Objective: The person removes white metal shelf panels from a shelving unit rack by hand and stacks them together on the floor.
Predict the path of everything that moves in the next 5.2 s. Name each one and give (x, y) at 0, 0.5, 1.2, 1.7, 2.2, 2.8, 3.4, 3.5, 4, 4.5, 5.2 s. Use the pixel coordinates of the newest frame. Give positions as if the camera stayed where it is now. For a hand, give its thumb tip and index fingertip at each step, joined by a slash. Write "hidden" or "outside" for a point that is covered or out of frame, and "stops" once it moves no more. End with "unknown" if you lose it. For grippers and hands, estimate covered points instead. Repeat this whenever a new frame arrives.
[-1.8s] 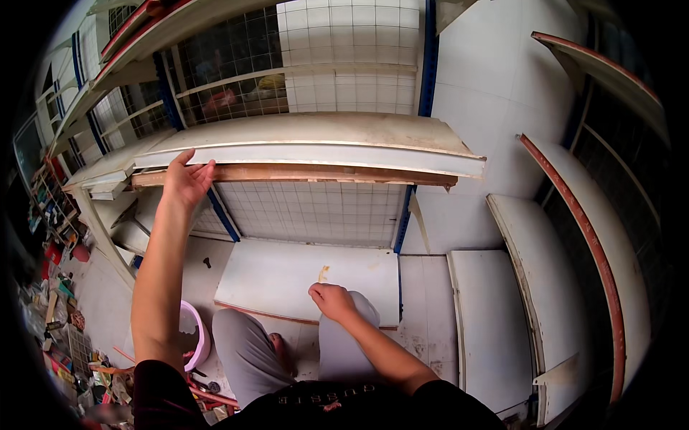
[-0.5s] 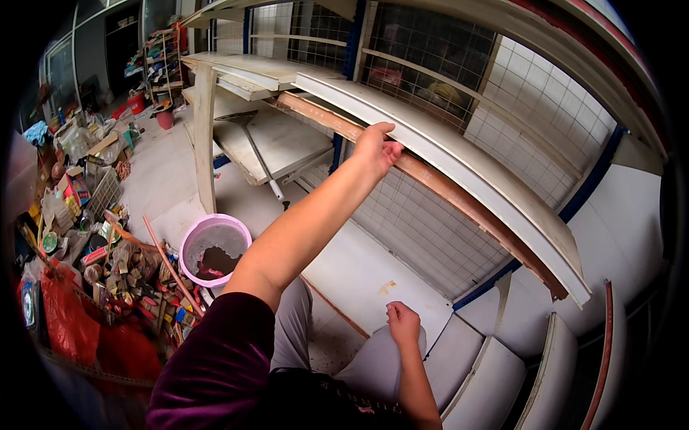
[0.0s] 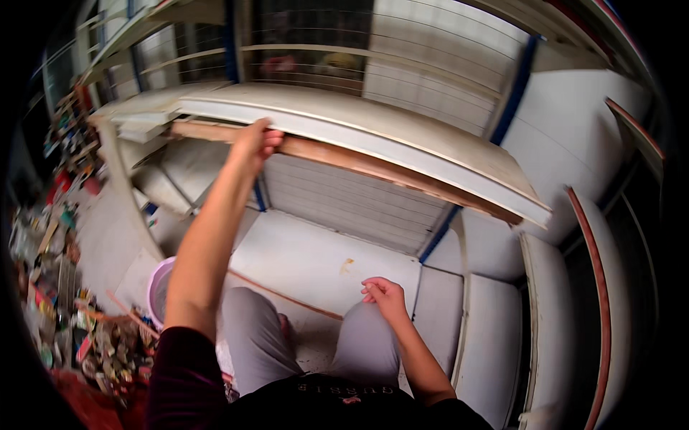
stained shelf panel with white edge: (371, 125) (401, 131) (401, 131) (407, 133) (419, 132) (383, 101) (356, 80) (354, 77) (346, 83) (366, 105) (422, 142)
left hand: (265, 121)/(269, 126) (257, 115)/(257, 120) (247, 113)/(249, 116) (249, 109)/(248, 118) (245, 99)/(244, 108) (234, 73)/(232, 83) (223, 98)/(225, 107) (223, 96)/(227, 105) (221, 99)/(225, 108) (226, 104)/(228, 117) (235, 114)/(242, 127)
right hand: (370, 284)/(364, 284) (541, 215)/(532, 216) (541, 212)/(533, 214) (534, 223)/(518, 208) (524, 228)/(516, 213) (483, 221)/(495, 210) (494, 216)/(497, 204) (498, 223)/(493, 206) (502, 213)/(496, 207) (502, 219)/(494, 217) (531, 213)/(520, 219)

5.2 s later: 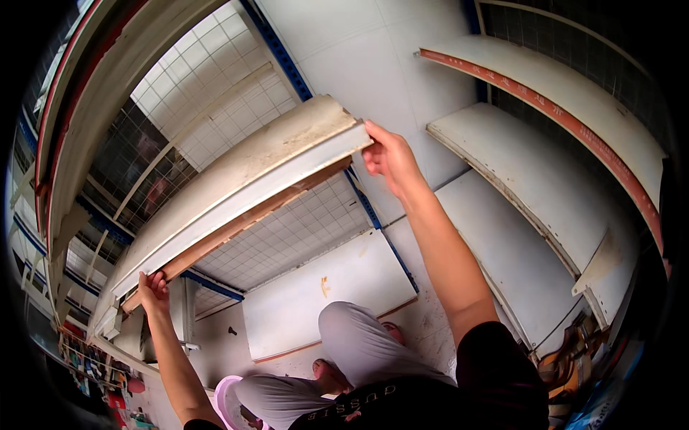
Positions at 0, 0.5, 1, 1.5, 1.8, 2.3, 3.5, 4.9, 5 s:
stained shelf panel with white edge: (231, 181) (213, 192) (193, 197) (167, 176) (169, 207) (156, 229) (157, 392) (241, 348) (241, 333)
left hand: (140, 271)/(151, 274) (150, 274)/(155, 274) (156, 272)/(163, 269) (185, 268)/(167, 259) (182, 268)/(165, 259) (116, 251)/(124, 244) (137, 418)/(132, 404) (212, 384)/(214, 381) (215, 362)/(213, 358)
right hand: (368, 129)/(366, 144) (338, 140)/(339, 124) (302, 121)/(315, 115) (257, 75)/(272, 66) (253, 104)/(270, 94) (280, 111)/(289, 105) (447, 383)/(456, 363) (454, 311)/(458, 308) (448, 294)/(454, 290)

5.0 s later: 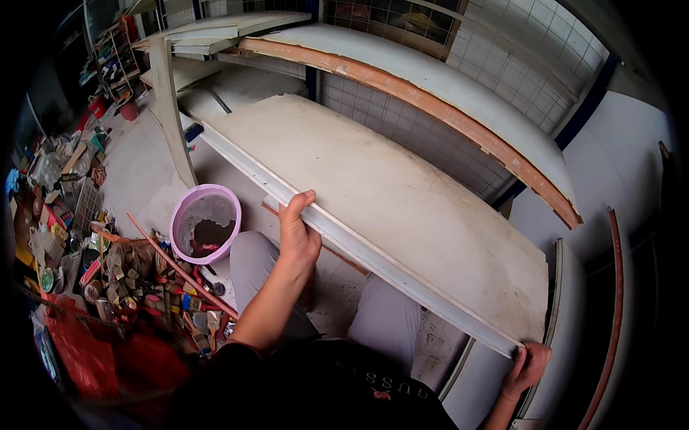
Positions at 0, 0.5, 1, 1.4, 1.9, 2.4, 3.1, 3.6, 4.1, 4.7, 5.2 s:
stained shelf panel with white edge: (388, 210) (409, 162) (379, 161) (385, 160) (382, 158) (379, 159) (383, 161) (394, 180) (341, 198) (272, 230) (268, 218)
left hand: (309, 194)/(305, 186) (356, 162)/(352, 154) (343, 174)/(338, 164) (343, 173)/(337, 165) (348, 169)/(347, 163) (349, 170)/(348, 167) (355, 174)/(354, 169) (369, 207)/(368, 195) (292, 241)/(310, 226) (222, 270)/(230, 252) (223, 250)/(230, 234)
right hand: (524, 347)/(526, 349) (518, 291)/(520, 293) (502, 273)/(504, 275) (497, 272)/(500, 274) (504, 270)/(509, 265) (522, 280)/(504, 278) (503, 281)/(514, 276) (519, 312)/(521, 305) (488, 344)/(496, 331) (461, 287)/(459, 277) (468, 275)/(465, 263)

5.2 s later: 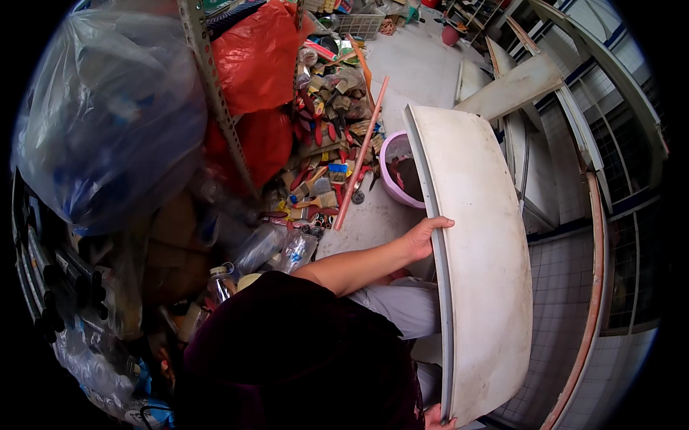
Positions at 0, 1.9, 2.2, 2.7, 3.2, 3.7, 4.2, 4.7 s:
stained shelf panel with white edge: (479, 253) (484, 190) (497, 191) (488, 207) (512, 231) (538, 262) (546, 234) (549, 200)
left hand: (447, 222)/(455, 220) (431, 129)/(434, 124) (439, 119)/(447, 118) (425, 129)/(432, 130) (490, 156)/(492, 159) (524, 181)/(527, 188) (537, 161)/(539, 171) (540, 141)/(541, 148)
right hand: (454, 421)/(460, 414) (494, 354)/(498, 345) (495, 355)/(499, 345) (490, 360)/(493, 350) (469, 391)/(473, 381) outside/(497, 403) (491, 375)/(498, 368) (540, 289)/(542, 282)

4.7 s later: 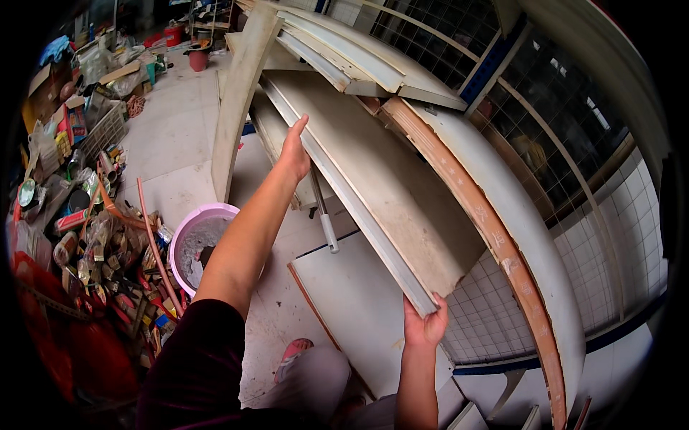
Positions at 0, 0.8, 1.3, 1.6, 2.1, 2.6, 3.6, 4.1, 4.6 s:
stained shelf panel with white edge: (371, 172) (328, 140) (328, 140) (337, 141) (336, 137) (311, 121) stops
left hand: (305, 117)/(317, 119) (261, 304)/(273, 292) (306, 294)/(303, 292) (364, 234)/(363, 221) (363, 201)/(365, 195) (328, 179)/(327, 164) (287, 234)/(298, 212) (282, 327)/(270, 308) (369, 365)/(368, 337)
right hand: (437, 295)/(434, 278) (369, 234)/(362, 236) (428, 380)/(426, 372) (428, 412)/(437, 402) (426, 418)/(434, 411) (427, 418)/(437, 410) (423, 421)/(434, 412) (430, 408)/(439, 399) (434, 385)/(444, 373)

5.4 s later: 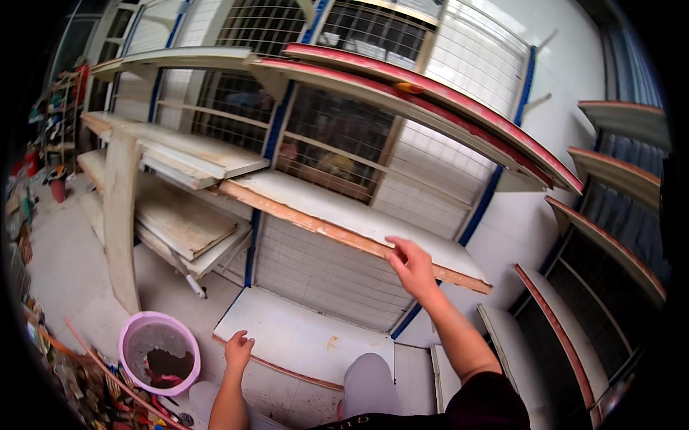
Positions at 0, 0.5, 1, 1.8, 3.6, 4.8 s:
white shelf panel with red edge: (447, 95) (447, 95) (456, 97) (468, 96) hidden (274, 355)
left hand: (251, 342)/(244, 334) (310, 271)/(312, 265) (463, 102)/(454, 112) (474, 77)/(466, 81) unknown
right hand: (390, 255)/(391, 240) (515, 144)/(527, 119) (519, 136)/(524, 126) (533, 141)/(540, 126) unknown

